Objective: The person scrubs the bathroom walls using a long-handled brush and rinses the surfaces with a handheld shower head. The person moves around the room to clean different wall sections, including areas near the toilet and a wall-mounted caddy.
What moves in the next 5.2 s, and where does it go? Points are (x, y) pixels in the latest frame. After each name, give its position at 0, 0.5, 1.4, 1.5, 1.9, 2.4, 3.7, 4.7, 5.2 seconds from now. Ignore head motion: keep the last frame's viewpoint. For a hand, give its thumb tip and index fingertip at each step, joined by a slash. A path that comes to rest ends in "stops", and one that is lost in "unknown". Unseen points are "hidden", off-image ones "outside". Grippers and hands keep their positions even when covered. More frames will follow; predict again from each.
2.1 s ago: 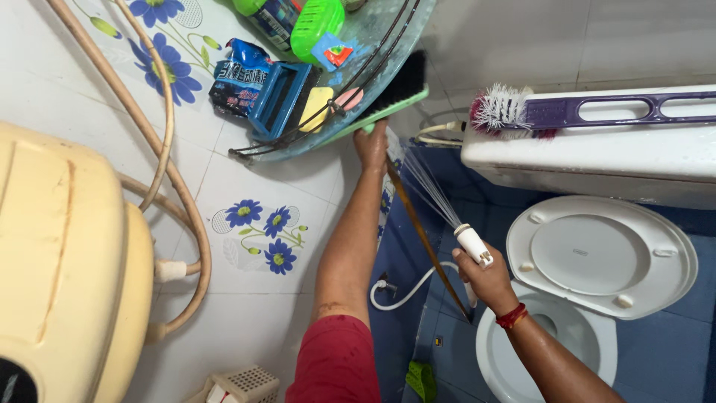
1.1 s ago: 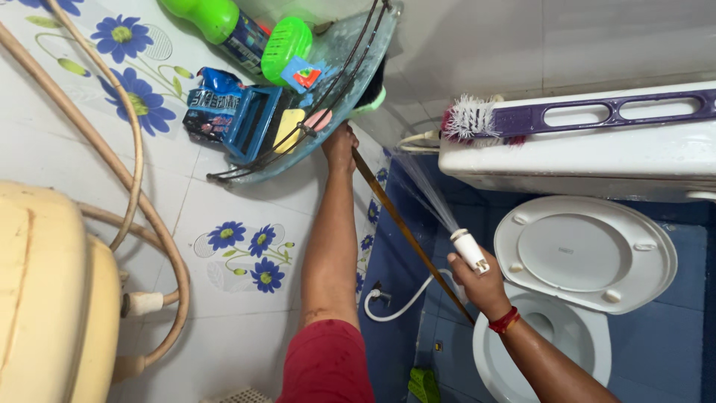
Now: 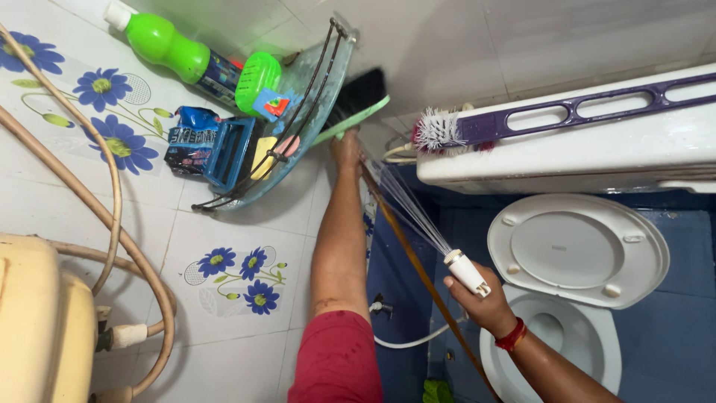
long-handled brush with green head and black bristles: (354, 110) (350, 119) (340, 244) (339, 256) (338, 274) (343, 305) (346, 356) outside outside
white handheld sprayer with hose: (467, 273) (472, 273) (464, 355) (440, 368) outside outside outside outside outside
left hand: (354, 129)/(357, 129) (351, 135)/(352, 138) (361, 251)/(362, 251) (362, 265)/(364, 265) (362, 286)/(364, 287) (374, 321)/(370, 320) (369, 371)/(366, 363) outside outside
right hand: (446, 283)/(450, 286) (451, 279)/(455, 284) (432, 359)/(432, 367) (414, 382)/(415, 386) outside outside outside outside outside

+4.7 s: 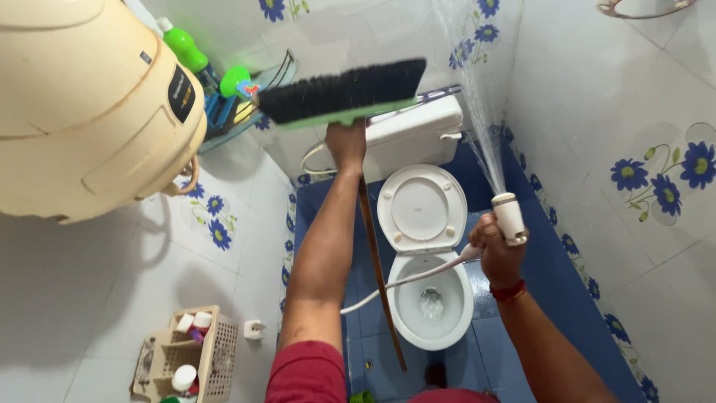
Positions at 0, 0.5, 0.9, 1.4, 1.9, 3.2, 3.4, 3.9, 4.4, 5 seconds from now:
long-handled brush with green head and black bristles: (342, 98) outside outside outside outside (454, 65) (475, 66) (431, 81) (403, 81) (423, 98)
white handheld sprayer with hose: (509, 219) (471, 184) (459, 147) (491, 126) (486, 142) (531, 288) (528, 280) (469, 257) (444, 303) (476, 303)
left hand: (362, 115)/(352, 116) (388, 18)/(377, 26) outside outside outside (466, 97)/(457, 102) (481, 102)/(471, 107) (444, 109)/(436, 116) (417, 112)/(413, 115) (437, 128)/(430, 131)
right hand: (485, 221)/(482, 231) (447, 185)/(444, 190) (438, 147)/(437, 156) (471, 124)/(467, 134) (463, 133)/(461, 148) (502, 273)/(499, 282) (500, 268)/(496, 276) (446, 251)/(447, 256) (412, 283)/(417, 283) (452, 293)/(453, 301)

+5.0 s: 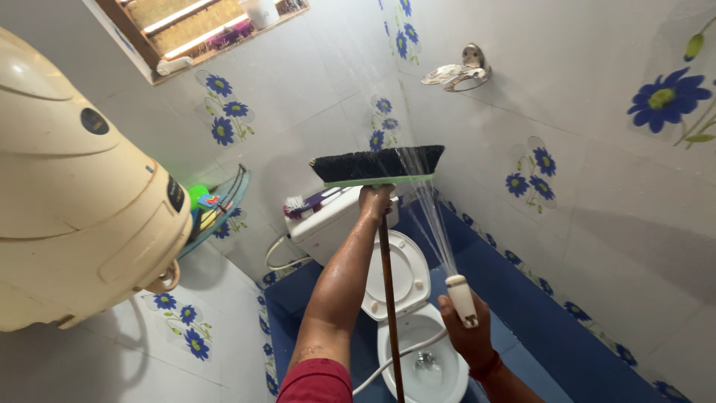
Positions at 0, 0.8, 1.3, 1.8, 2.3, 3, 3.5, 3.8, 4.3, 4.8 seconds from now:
long-handled brush with green head and black bristles: (377, 168) (438, 155) (528, 143) (434, 194) (428, 173) (421, 146) (394, 242) (469, 273) (499, 222) outside
white handheld sprayer with hose: (462, 301) (498, 309) (545, 332) (541, 318) (565, 329) (545, 273) (532, 237) (490, 236) (499, 197) (498, 194)
left hand: (393, 186)/(389, 189) (450, 176)/(447, 181) (535, 163)/(528, 173) (464, 88)/(455, 98) unknown
right hand: (441, 299)/(445, 307) (475, 309)/(479, 316) (522, 329)/(521, 336) (519, 316)/(519, 321) (537, 322)/(537, 330) (518, 269)/(518, 278) (505, 234)/(508, 241) (473, 251)/(475, 249) (489, 267)/(492, 256) (657, 204)/(663, 220)

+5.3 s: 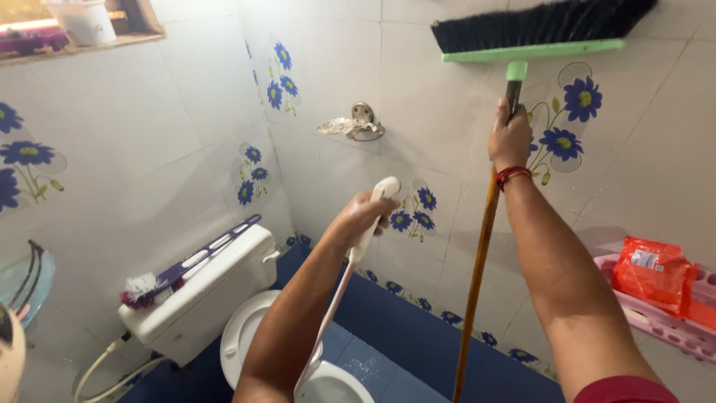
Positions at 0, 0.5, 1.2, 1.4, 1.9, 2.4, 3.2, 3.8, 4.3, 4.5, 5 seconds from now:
long-handled brush with green head and black bristles: (535, 31) (519, 120) (499, 137) (526, 93) (601, 57) (551, 61) outside outside (451, 109) (458, 120) (511, 129)
white handheld sprayer with hose: (383, 194) (357, 183) (345, 214) (320, 234) (319, 231) (326, 222) (307, 210) (302, 215) (294, 214) (269, 203) (265, 227)
left hand: (396, 204)/(390, 212) (385, 196)/(373, 203) (369, 225)/(359, 230) (351, 242)/(346, 246) (346, 239)/(342, 240) (353, 234)/(348, 240) (329, 224)/(328, 229) (326, 222)/(324, 226) (317, 220)/(314, 229) (297, 208)/(297, 212) (301, 229)/(294, 240)
right hand: (500, 102)/(500, 119) (491, 164)/(491, 177) (479, 181)/(480, 192) (501, 144)/(498, 157) (549, 97)/(537, 110) (509, 107)/(505, 121) (596, 10)/(595, 26) (489, 70)/(489, 85) outside outside outside

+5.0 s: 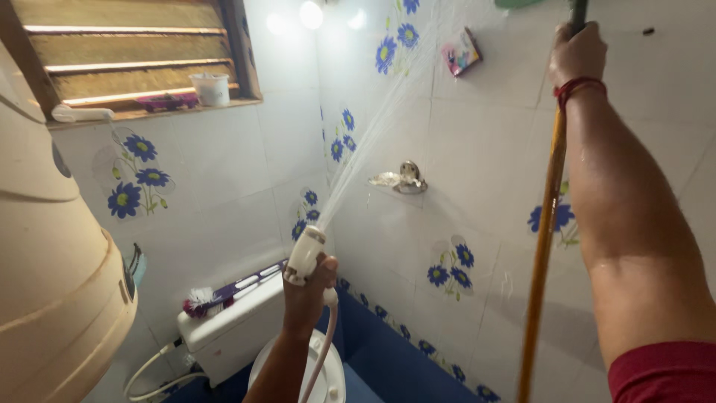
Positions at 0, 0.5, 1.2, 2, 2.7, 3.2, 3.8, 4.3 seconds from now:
long-handled brush with green head and black bristles: (553, 185) (586, 211) (592, 217) (580, 256) (571, 288) (592, 222) (679, 124) outside
white handheld sprayer with hose: (304, 255) (320, 265) (298, 248) (323, 262) (330, 273) (333, 282) (354, 239) (373, 243)
left hand: (335, 260)/(328, 270) (351, 274)/(344, 279) (326, 253)/(320, 257) (345, 268)/(338, 279) (357, 283)/(350, 287) (361, 292)/(361, 293) (377, 251)/(375, 251) (393, 255)/(392, 255)
right hand: (565, 26)/(575, 39) (705, 14)/(695, 33) (664, 31)/(659, 45) unknown

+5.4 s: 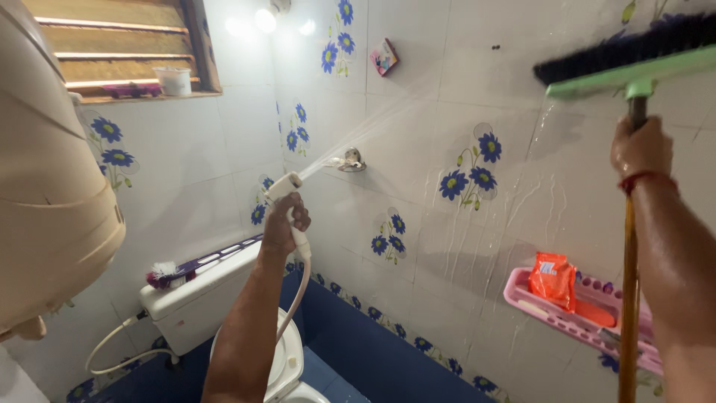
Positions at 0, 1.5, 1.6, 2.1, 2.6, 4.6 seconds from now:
long-handled brush with green head and black bristles: (632, 65) (678, 90) (646, 57) (668, 54) outside hidden
white handheld sprayer with hose: (283, 188) (336, 217) (336, 219) (293, 210) (333, 207) (357, 273)
left hand: (296, 197)/(296, 203) (345, 228)/(346, 229) (344, 230)/(346, 231) (309, 219)/(308, 220) (345, 217)/(343, 225) (366, 282)/(366, 287)
right hand: (624, 119)/(640, 128) (691, 135)/(710, 148) (691, 86)/(702, 107) (710, 84)/outside outside unknown

